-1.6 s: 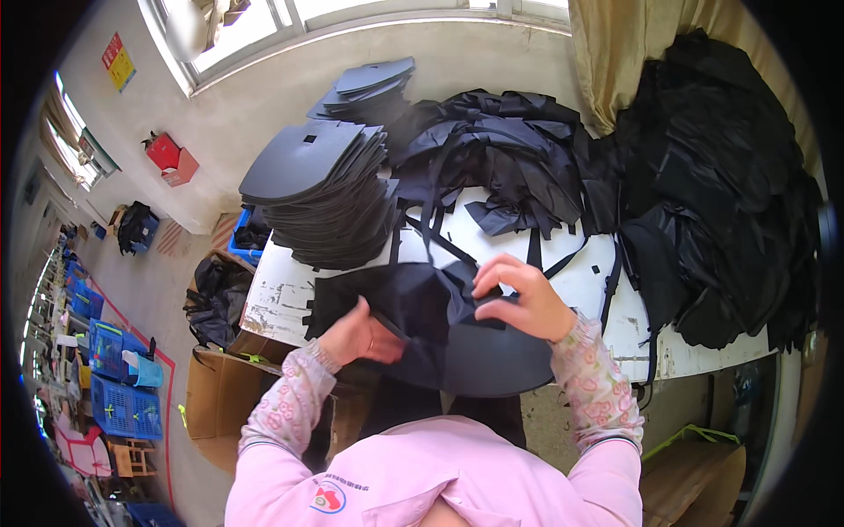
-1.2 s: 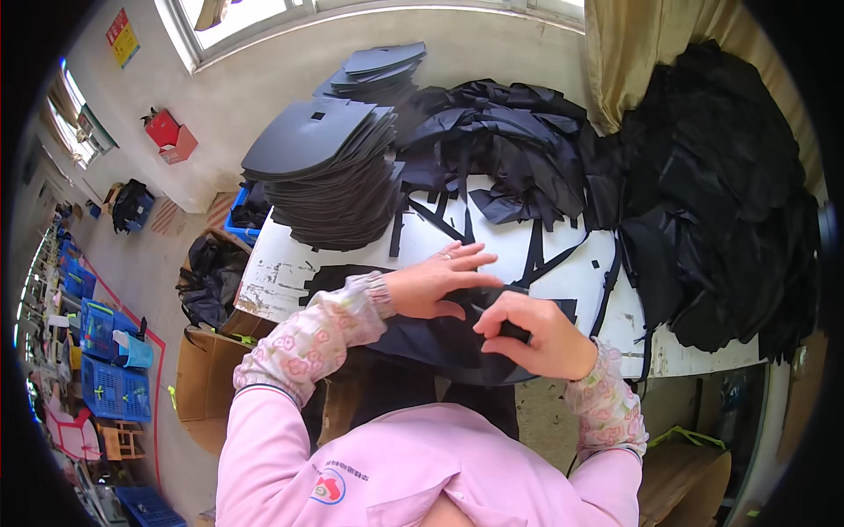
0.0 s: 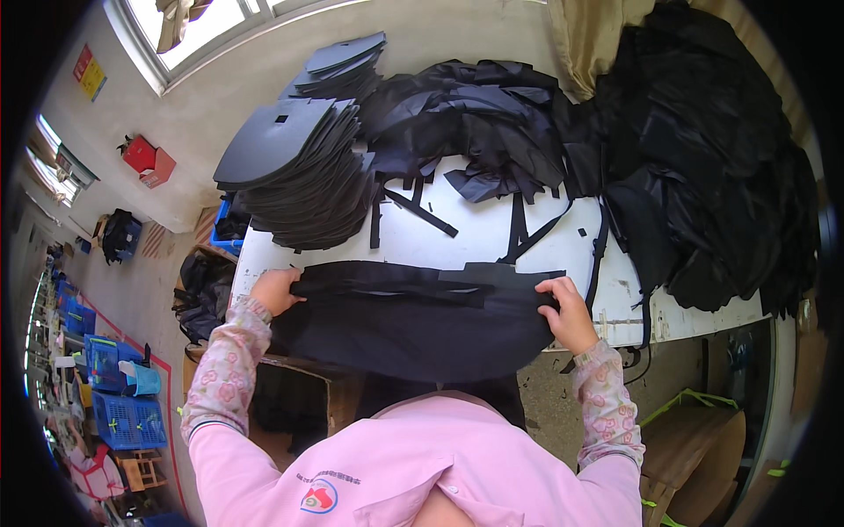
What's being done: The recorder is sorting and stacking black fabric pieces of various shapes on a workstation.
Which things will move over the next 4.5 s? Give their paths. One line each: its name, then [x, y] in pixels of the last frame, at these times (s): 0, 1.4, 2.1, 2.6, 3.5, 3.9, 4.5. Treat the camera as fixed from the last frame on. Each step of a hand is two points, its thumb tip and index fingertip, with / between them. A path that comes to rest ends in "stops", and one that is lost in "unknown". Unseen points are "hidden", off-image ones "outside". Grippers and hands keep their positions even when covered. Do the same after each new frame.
long black fabric piece with strap: [415, 320] [422, 301] [439, 303] [435, 298] [420, 301] [413, 302] [437, 300]
gray panel with square hole: [270, 140] [270, 140] [270, 140] [270, 140] [270, 140] [272, 139] [383, 199]
left hand: [302, 302]/[295, 285] [315, 264]/[308, 259] [429, 317]/[437, 295] [451, 362]/[453, 333] [376, 206]/[360, 175] [281, 190]/[284, 147] [328, 254]/[335, 220]
right hand: [545, 311]/[543, 292] [493, 309]/[486, 271] [507, 384]/[495, 354] [479, 317]/[477, 299] [436, 278]/[433, 277] [443, 282]/[441, 281] [456, 269]/[456, 265]

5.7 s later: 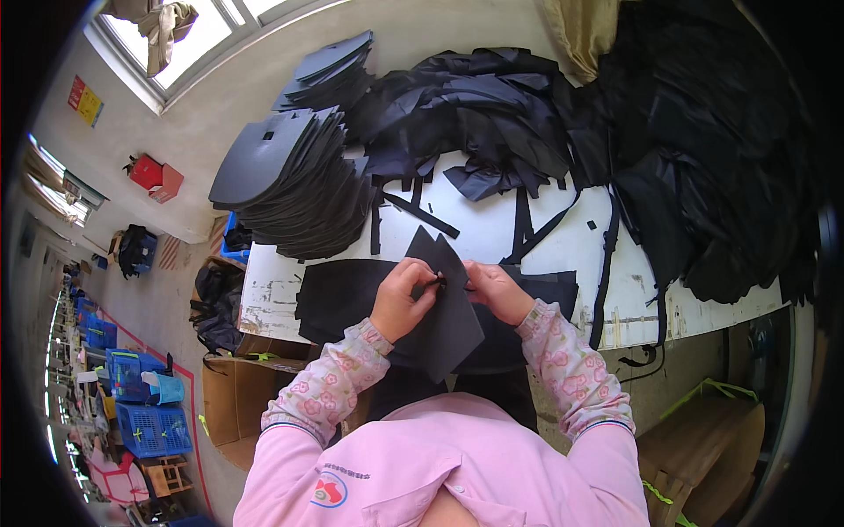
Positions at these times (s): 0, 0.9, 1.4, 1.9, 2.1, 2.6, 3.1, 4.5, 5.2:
long black fabric piece with strap: [369, 303] [411, 324] stops
gray panel with square hole: [442, 306] [487, 321] [482, 321] [483, 325] [487, 322] [501, 319] [500, 320] [494, 327] [494, 327]
long black fabric piece with strap: hidden hidden hidden hidden hidden hidden hidden [457, 186] [404, 251]
left hand: [438, 291]/[431, 280] [301, 277]/[284, 255] [467, 305]/[484, 284] [468, 305]/[501, 273] [482, 306]/[509, 266] unknown
right hand: [464, 281]/[451, 274] [510, 301]/[513, 280] [501, 305]/[507, 279] [502, 302]/[509, 283] [505, 297]/[513, 279] [516, 295]/[525, 278] [513, 296]/[525, 281] [460, 267]/[459, 258] [441, 274]/[445, 262]

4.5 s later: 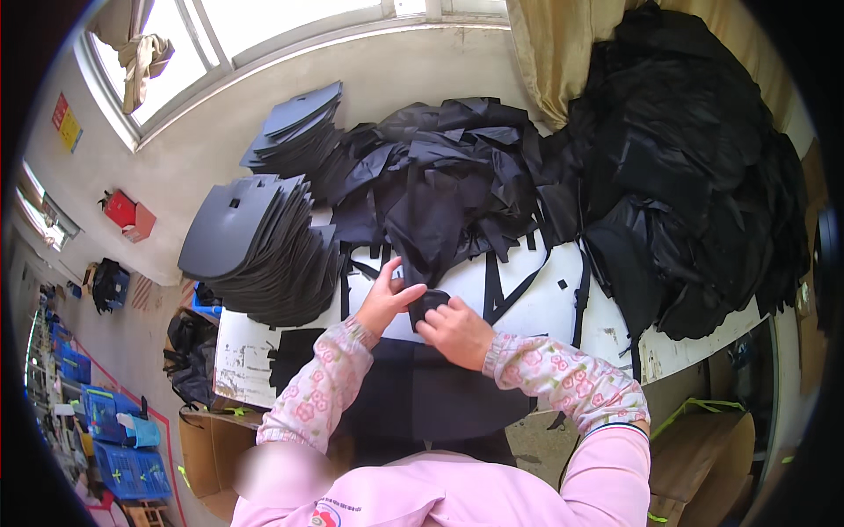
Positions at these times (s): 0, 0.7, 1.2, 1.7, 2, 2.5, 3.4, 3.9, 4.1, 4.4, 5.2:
long black fabric piece with strap: [425, 257] [373, 329] [380, 371] [404, 372] [411, 365] [422, 409] [414, 388] [402, 386] [404, 384] [389, 420] [380, 402]
left hand: [420, 288]/[406, 262] [349, 326]/[339, 299] [390, 357]/[389, 311] [419, 326]/[405, 298] [371, 335]/[358, 319] [289, 367]/[286, 357] [326, 355]/[321, 340] [274, 347]/[275, 340] [256, 334]/[261, 315] [349, 351]/[373, 335] [211, 256]/[208, 237]
right hand: [430, 339]/[429, 330] [412, 347]/[416, 331] [422, 344]/[397, 333] [476, 335]/[447, 311] [513, 309]/[501, 296] [564, 393]/[562, 389] [512, 366]/[517, 346] [466, 424]/[456, 375] [473, 413]/[461, 369] [375, 366]/[358, 332] [401, 360]/[400, 358]

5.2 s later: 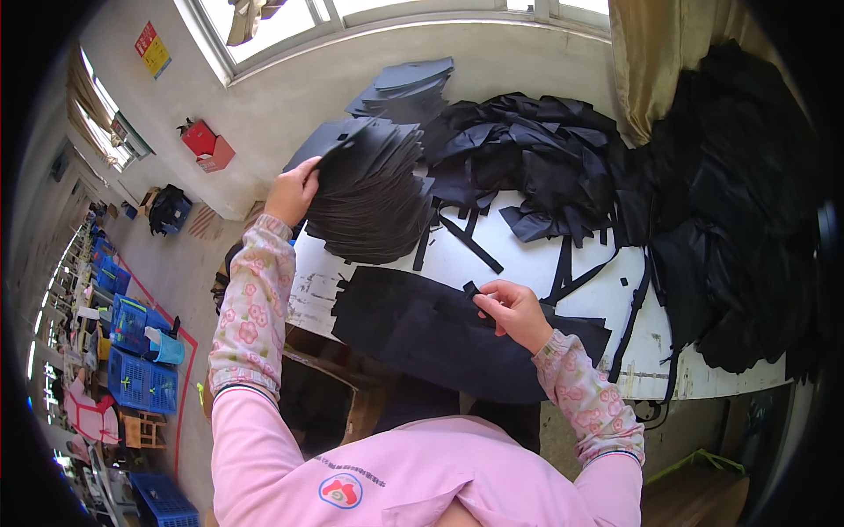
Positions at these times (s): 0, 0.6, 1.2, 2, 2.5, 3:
long black fabric piece with strap: [451, 337] [477, 342] [540, 368] [445, 337] stops
gray panel with square hole: [330, 148] [466, 277] [465, 318] [513, 351] [511, 357] [518, 353]
left hand: [318, 173]/[319, 157] [408, 307]/[421, 286] [467, 303]/[479, 293] [437, 294]/[438, 267] [502, 337]/[523, 321] [508, 356]/[538, 316]
right hand: [477, 306]/[476, 305] [499, 281]/[500, 276] [506, 297]/[480, 290] [535, 336]/[537, 303] [533, 341]/[535, 306] [542, 321]/[548, 293]

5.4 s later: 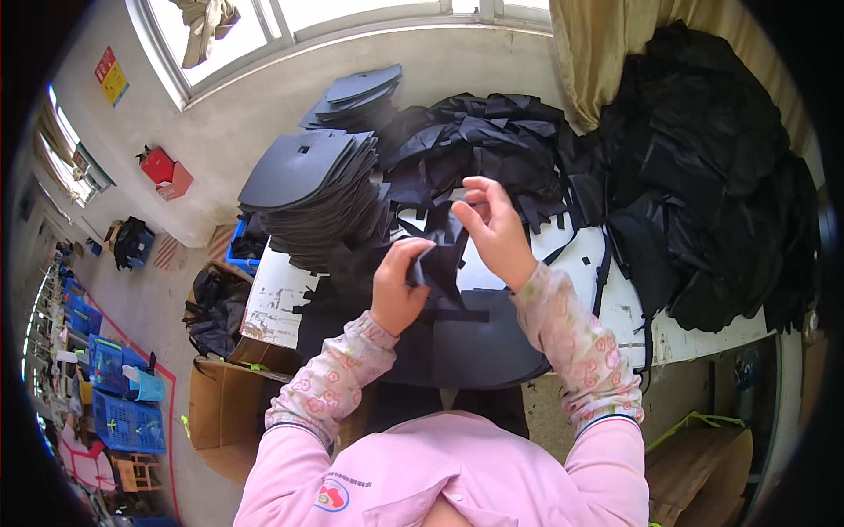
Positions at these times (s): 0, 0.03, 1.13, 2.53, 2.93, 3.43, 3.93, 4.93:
long black fabric piece with strap: [429, 267] [432, 273] [396, 273] [424, 337] [411, 326] [409, 328] [411, 332] [459, 345]
gray panel with square hole: [293, 169] [293, 169] [293, 169] [293, 169] [293, 169] [296, 168] [288, 163] [406, 316]
left hand: [442, 282]/[433, 248] [434, 267]/[422, 243] [317, 260]/[319, 244] [294, 309]/[294, 299] [363, 295]/[359, 296] [303, 206]/[294, 179] [275, 196]/[282, 174] [408, 298]/[412, 281]
right hand: [456, 211]/[466, 192] [458, 212]/[476, 182] [473, 295]/[470, 285] [488, 382]/[477, 331] [422, 318]/[412, 272] [419, 289]/[413, 286] [406, 291]/[405, 290] [422, 285]/[414, 286]

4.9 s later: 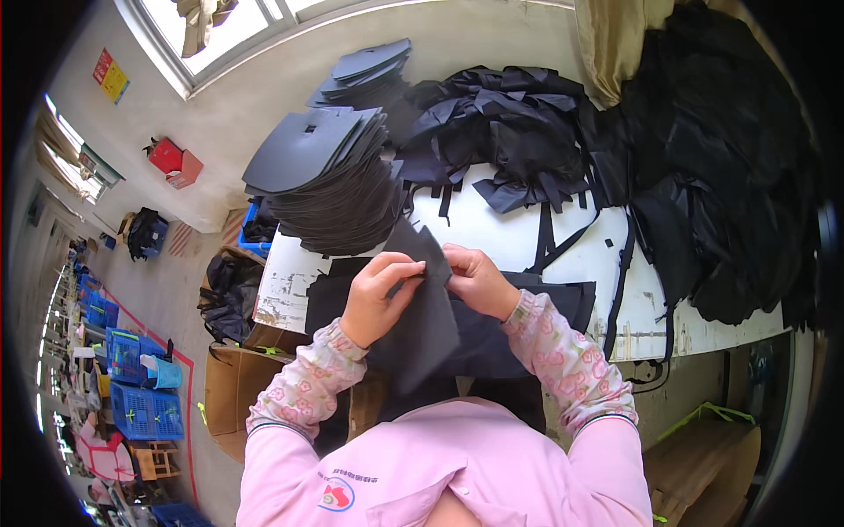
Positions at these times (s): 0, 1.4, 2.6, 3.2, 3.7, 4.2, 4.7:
long black fabric piece with strap: [475, 335] [424, 319] stops
gray panel with square hole: [418, 303] [492, 332] [502, 329] stops
long black fabric piece with strap: hidden hidden [608, 168] [584, 142] [550, 227] [579, 265] [557, 308]
left hand: [420, 284]/[424, 267] [480, 315]/[506, 288] [492, 360]/[506, 311] [503, 246]/[486, 189] [497, 209]/[487, 193] [519, 265]/[520, 244] [367, 277]/[360, 269]
right hand: [435, 270]/[427, 270] [515, 313]/[506, 272] [584, 215]/[590, 202] [571, 182]/[566, 169] [606, 194]/[584, 185] [642, 205]/[587, 193] [770, 288]/[762, 261]

